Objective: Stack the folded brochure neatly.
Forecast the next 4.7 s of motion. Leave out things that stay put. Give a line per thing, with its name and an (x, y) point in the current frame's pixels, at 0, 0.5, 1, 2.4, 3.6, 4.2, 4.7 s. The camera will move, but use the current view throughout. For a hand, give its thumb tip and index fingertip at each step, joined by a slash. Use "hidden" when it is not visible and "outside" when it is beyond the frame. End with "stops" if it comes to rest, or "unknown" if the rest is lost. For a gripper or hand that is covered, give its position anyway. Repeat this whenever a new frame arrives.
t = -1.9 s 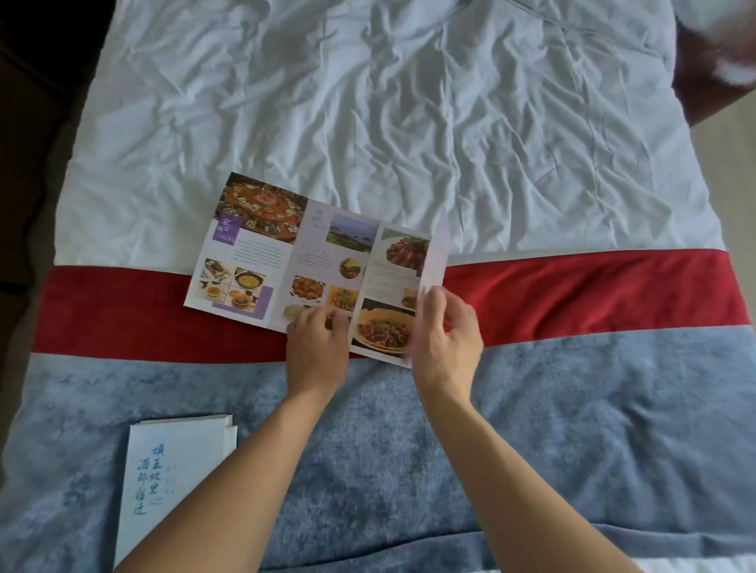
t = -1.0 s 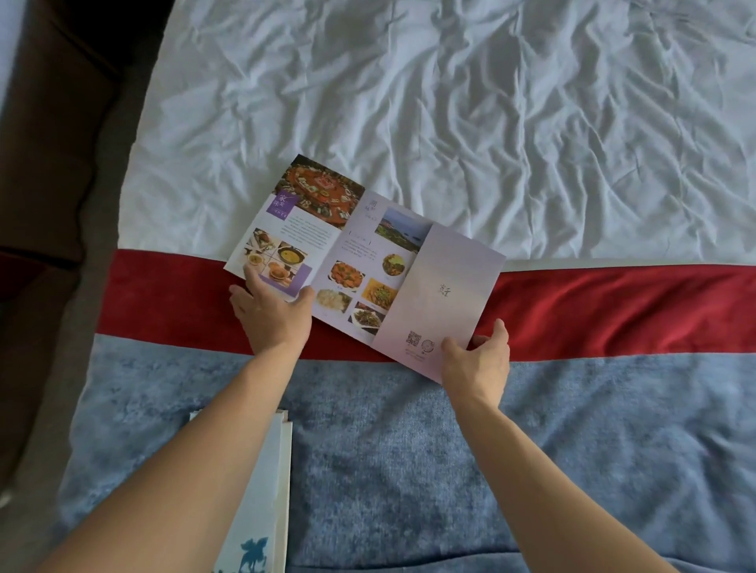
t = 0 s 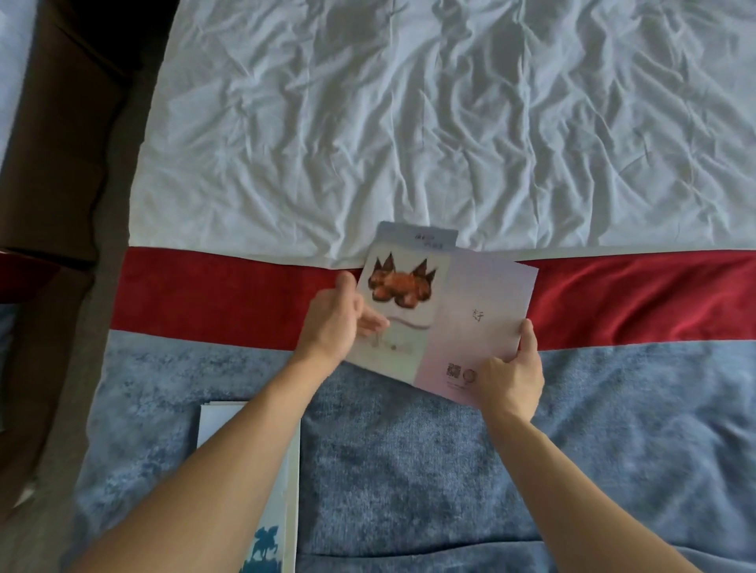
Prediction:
folded food brochure with crab cover: (435, 317) (429, 337) (431, 372) (368, 421) (252, 491) (251, 494) (244, 498)
left hand: (345, 273)/(355, 326) (357, 324)/(339, 287) (365, 376)/(375, 351) (344, 428)/(311, 381) (231, 508)/(228, 455) (220, 487)/(195, 451) (209, 496)/(185, 436)
right hand: (496, 367)/(526, 317) (509, 381)/(512, 324) (524, 408)/(513, 355) (417, 414)/(397, 414) (273, 514)/(268, 461) (271, 494)/(299, 447) (272, 500)/(290, 430)

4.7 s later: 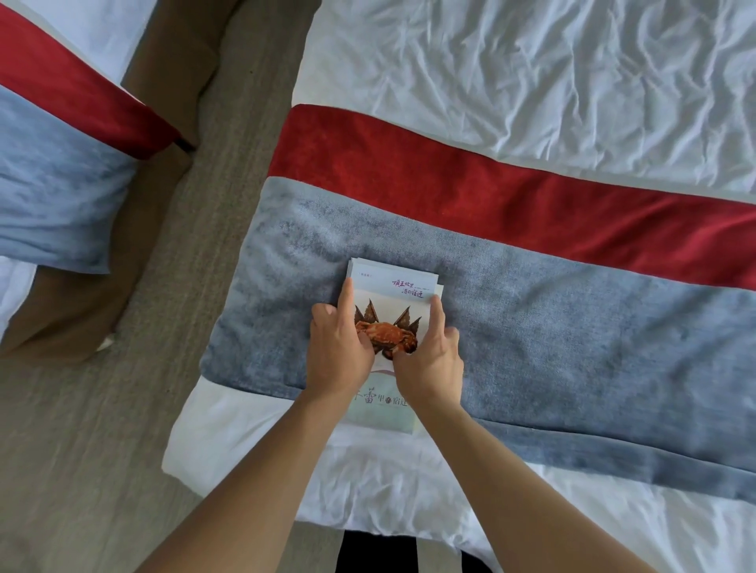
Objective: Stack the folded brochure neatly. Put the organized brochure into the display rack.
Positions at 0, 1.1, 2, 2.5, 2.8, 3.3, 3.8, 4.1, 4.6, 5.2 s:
folded food brochure with crab cover: (387, 343) (399, 308) (399, 305) (413, 309) (432, 319) (560, 264) hidden hidden hidden hidden
stack of brochures with white and teal cover: hidden (395, 232) (400, 248) hidden hidden hidden hidden hidden hidden hidden
left hand: (356, 333)/(347, 275) (364, 318)/(350, 300) (359, 302)/(352, 276) (378, 301)/(379, 269) (398, 313)/(402, 274) (515, 256)/(523, 205) unknown
right hand: (408, 353)/(436, 295) (433, 309)/(453, 278) (430, 320)/(437, 294) (441, 309)/(440, 266) (462, 332)/(454, 280) (601, 282)/(596, 213) unknown

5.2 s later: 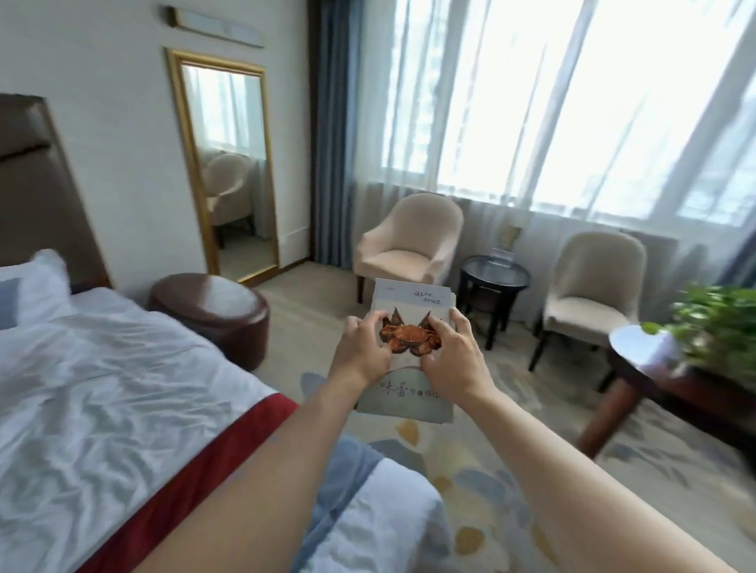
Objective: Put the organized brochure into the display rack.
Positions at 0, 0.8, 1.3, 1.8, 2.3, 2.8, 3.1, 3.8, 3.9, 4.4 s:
folded food brochure with crab cover: (409, 347) (563, 334) (535, 290) (528, 266) (510, 241) (503, 228) (504, 218) (500, 209) (499, 209) (497, 220)
left hand: (398, 342)/(395, 311) (546, 320)/(543, 296) (523, 282)/(520, 266) (519, 258)/(517, 245) (502, 237)/(501, 226) (497, 223)/(497, 214) (498, 215)/(497, 207) (494, 207)/(494, 200) (493, 206)/(493, 201) (492, 217)/(492, 213)
right hand: (438, 354)/(438, 316) (581, 333)/(584, 308) (549, 292)/(552, 273) (540, 265)/(541, 251) (519, 242)/(521, 231) (511, 228)/(513, 219) (511, 219)/(512, 211) (505, 209)/(507, 203) (503, 208)/(506, 203) (502, 219)/(504, 215)

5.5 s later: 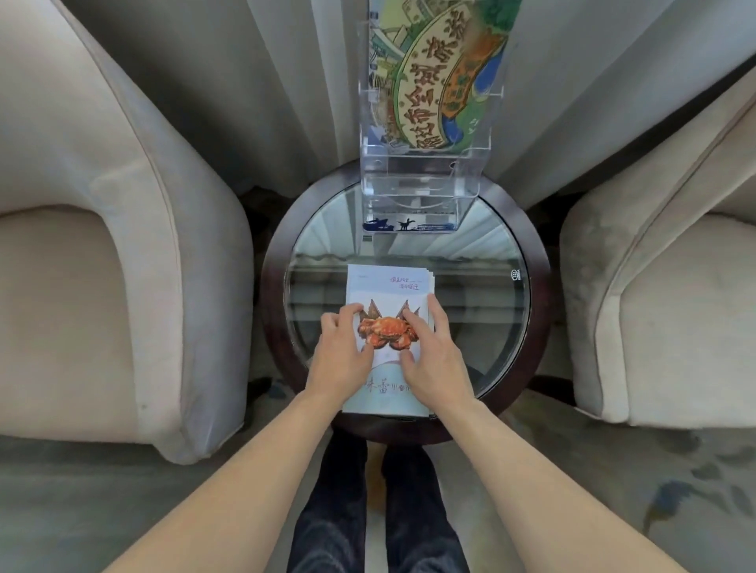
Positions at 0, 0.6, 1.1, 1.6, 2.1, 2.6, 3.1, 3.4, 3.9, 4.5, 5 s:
folded food brochure with crab cover: (389, 338) (392, 323) (398, 318) (400, 300) (416, 218) (431, 105) (434, 57) (428, 80) (437, 53) (426, 130) (422, 136)
left hand: (372, 342)/(361, 308) (371, 328)/(362, 293) (366, 310)/(355, 280) (363, 283)/(360, 265) (372, 179)/(362, 164) (392, 37)/(378, 24) outside (384, 25)/(381, 6) outside (391, 92)/(387, 73) (400, 116)/(361, 64)
right hand: (404, 349)/(407, 310) (410, 335)/(415, 300) (412, 321)/(435, 294) (427, 297)/(451, 261) (449, 200)/(485, 149) (489, 57)/(524, 17) (500, 12)/outside (488, 39)/(508, 12) (497, 4)/outside (478, 92)/(491, 76) (460, 99)/(488, 70)

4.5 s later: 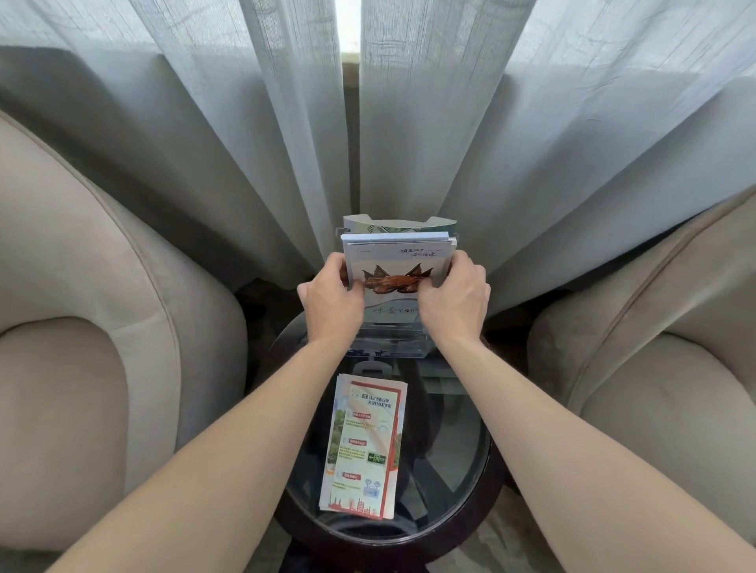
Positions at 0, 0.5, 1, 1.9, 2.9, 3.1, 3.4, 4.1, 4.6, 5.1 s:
folded food brochure with crab cover: (396, 282) (392, 286) (394, 283) (404, 284) (410, 264) stops
bunch of red and white leaflets: (364, 444) (364, 444) (364, 444) (364, 444) (368, 445) (369, 445) (370, 441) (378, 400) (404, 321) (415, 282)
left hand: (362, 273)/(358, 262) (369, 291)/(339, 255) (368, 291)/(351, 258) (383, 289)/(364, 261) (355, 438)/(336, 408) (357, 432)/(341, 408) (352, 420)/(343, 409) (354, 384)/(354, 376) (373, 309)/(371, 296) (382, 276)/(379, 259)
right hand: (429, 276)/(438, 267) (416, 280)/(437, 259) (423, 287)/(445, 261) (438, 285)/(459, 259) (384, 439)/(392, 427) (384, 437)/(392, 426) (385, 434)/(394, 422) (399, 394)/(417, 381) (429, 315)/(444, 303) (440, 278)/(453, 263)

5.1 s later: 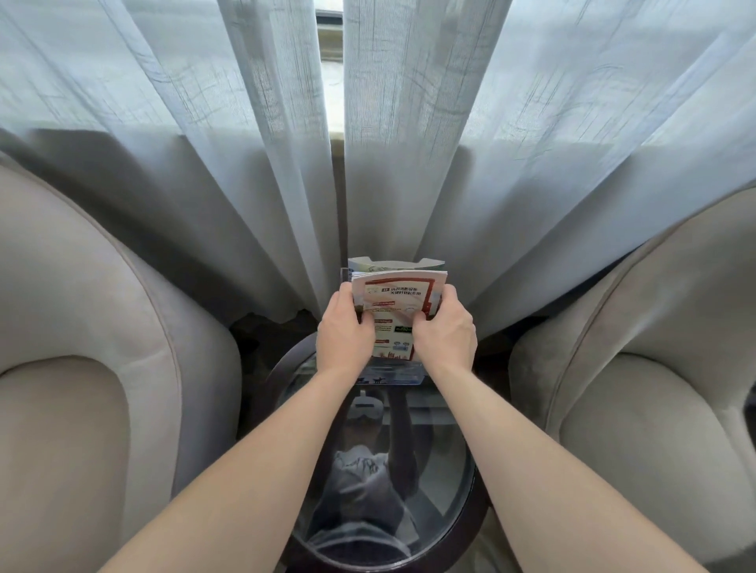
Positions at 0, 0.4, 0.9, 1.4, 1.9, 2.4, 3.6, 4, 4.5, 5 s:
bunch of red and white leaflets: (396, 313) (391, 336) (390, 340) (387, 340) (392, 340) (399, 340) (404, 340) (403, 341) (402, 339) (413, 342)
left hand: (367, 309)/(364, 294) (363, 335)/(357, 326) (369, 352)/(348, 325) (360, 364)/(345, 329) (369, 364)/(355, 328) (377, 366)/(363, 329) (383, 364)/(362, 327) (380, 361)/(357, 327) (380, 360)/(365, 331) (396, 361)/(385, 336)
right hand: (418, 310)/(428, 296) (413, 337)/(424, 324) (415, 346)/(429, 321) (409, 357)/(421, 333) (416, 353)/(430, 330) (420, 356)/(445, 326) (422, 354)/(437, 321) (419, 356)/(444, 336) (411, 348)/(418, 339) (425, 344)/(440, 329)

